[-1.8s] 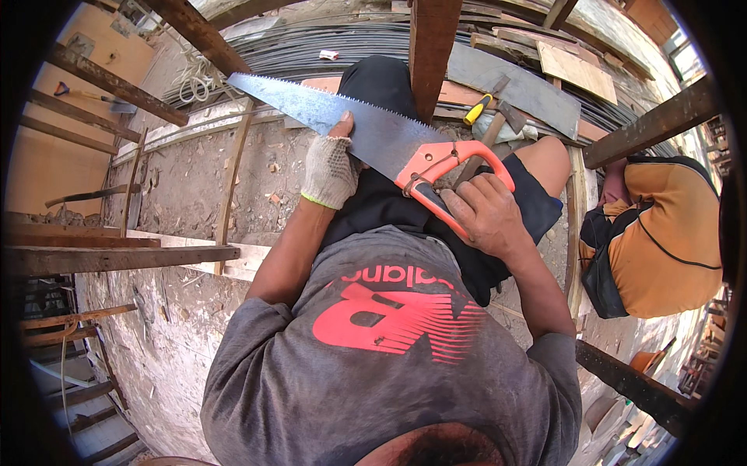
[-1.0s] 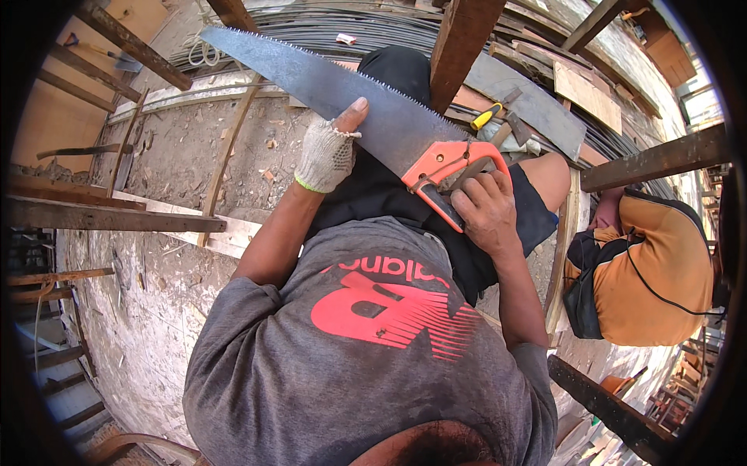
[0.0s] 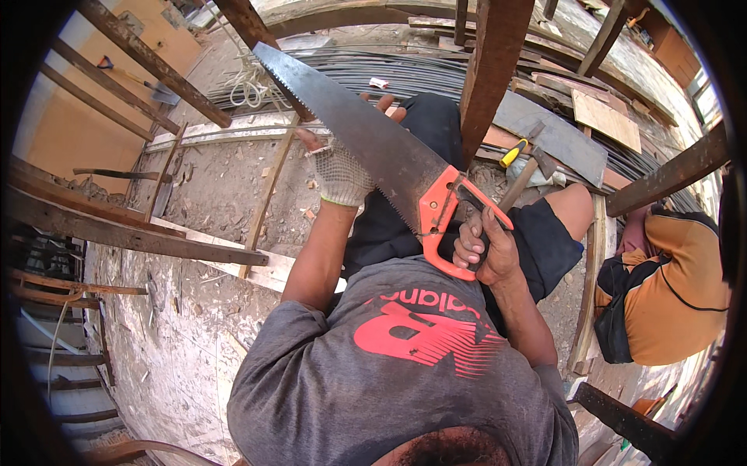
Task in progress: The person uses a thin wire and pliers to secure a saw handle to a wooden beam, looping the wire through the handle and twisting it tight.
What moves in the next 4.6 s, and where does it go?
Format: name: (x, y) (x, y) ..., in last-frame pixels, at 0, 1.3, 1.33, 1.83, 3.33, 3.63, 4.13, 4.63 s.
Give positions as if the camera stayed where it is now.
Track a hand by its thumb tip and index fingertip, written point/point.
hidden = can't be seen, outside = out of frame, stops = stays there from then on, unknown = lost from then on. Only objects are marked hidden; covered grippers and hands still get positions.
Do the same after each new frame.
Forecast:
hand saw with wire-bound orange handle: (388, 154) (426, 141) (426, 141) (431, 137) (417, 156) (430, 152) (419, 148) (384, 141)
left hand: (294, 131)/(369, 98) (351, 124)/(383, 114) (352, 124)/(383, 114) (355, 124)/(384, 115) (381, 30)/(418, 57) (376, 21)/(422, 43) (337, 46)/(398, 20) (270, 99)/(358, 43)
right hand: (494, 208)/(481, 233) (433, 234)/(442, 175) (432, 232)/(441, 173) (426, 211)/(435, 152) (431, 238)/(442, 185) (432, 242)/(452, 190) (450, 241)/(464, 184) (409, 242)/(428, 201)

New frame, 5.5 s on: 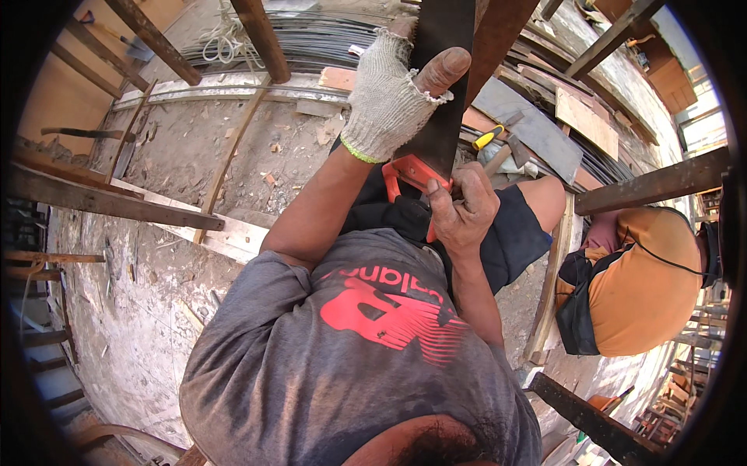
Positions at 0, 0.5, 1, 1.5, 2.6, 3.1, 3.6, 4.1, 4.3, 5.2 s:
hand saw with wire-bound orange handle: (439, 119) (438, 104) (418, 104) (412, 104) (407, 101) (408, 111) (387, 134) (395, 133) (383, 121) (375, 104)
left hand: (461, 56)/(434, 28) (434, 169)/(432, 151) (421, 145)/(421, 144) (416, 146)/(416, 144) (395, 150)/(396, 128) (394, 157)/(393, 138) (387, 144)/(409, 124) (378, 120)/(409, 136) (361, 115)/(409, 132) (334, 151)/(350, 151)
right hand: (433, 182)/(448, 181) (471, 155)/(456, 152) (461, 140)/(445, 134) (454, 143)/(441, 140) (439, 149)/(434, 145) (433, 161)/(436, 160) (373, 198)/(404, 166) (378, 206)/(405, 158) (371, 217)/(389, 168) (423, 182)/(426, 170)

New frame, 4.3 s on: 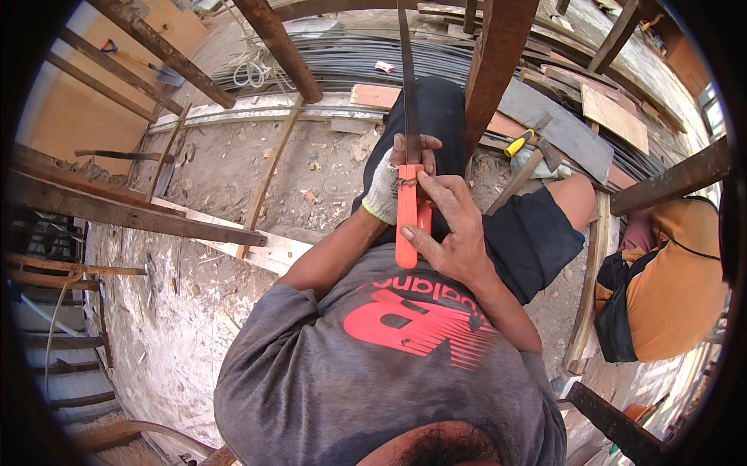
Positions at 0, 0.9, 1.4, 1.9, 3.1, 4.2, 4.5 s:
hand saw with wire-bound orange handle: (412, 137) (403, 121) (410, 111) (390, 114) (410, 119) (389, 136) (386, 142)
left hand: (392, 133)/(439, 146) (367, 168)/(383, 168) (370, 160)/(396, 171) (365, 149)/(384, 163) (391, 161)/(407, 155) (387, 170)/(383, 166) (396, 178)/(394, 173)
right hand: (406, 230)/(420, 183) (454, 194)/(458, 182) (445, 192)/(450, 177) (419, 219)/(438, 185) (425, 224)/(420, 191) (432, 214)/(428, 197) (427, 204)/(431, 191)

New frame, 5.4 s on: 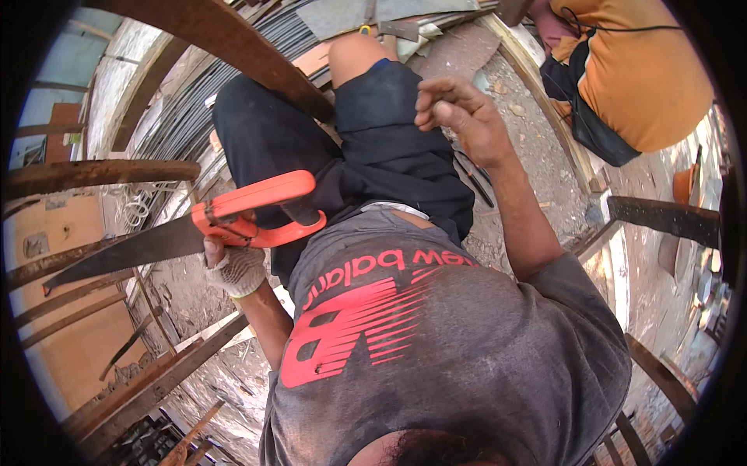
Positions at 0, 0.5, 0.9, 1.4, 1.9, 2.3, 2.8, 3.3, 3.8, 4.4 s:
hand saw with wire-bound orange handle: (187, 235) (173, 254) (204, 226) (220, 207) (218, 201) (234, 179) (262, 141) (330, 84) (307, 93) (303, 98)
pliers with black and orange grips: (470, 177) (470, 177) (487, 172) (388, 169) (293, 197) (328, 185) (368, 171) (394, 192) (395, 156) (387, 187)
left hand: (206, 244)/(212, 201) (209, 251)/(200, 212) (259, 229)/(259, 188) (270, 222)/(279, 182) (278, 213)/(282, 178) (296, 203)/(282, 174) (319, 189)/(300, 159) (341, 170)/(332, 152) (340, 164)/(329, 147) (337, 171)/(328, 154)
right hand: (431, 118)/(421, 97) (487, 188)/(487, 173) (497, 183)/(494, 179) (468, 190)/(458, 159) (431, 175)/(392, 159) (436, 165)/(418, 116) (438, 165)/(444, 151) (486, 193)/(490, 190) (489, 137)/(469, 102) (484, 193)/(477, 162)

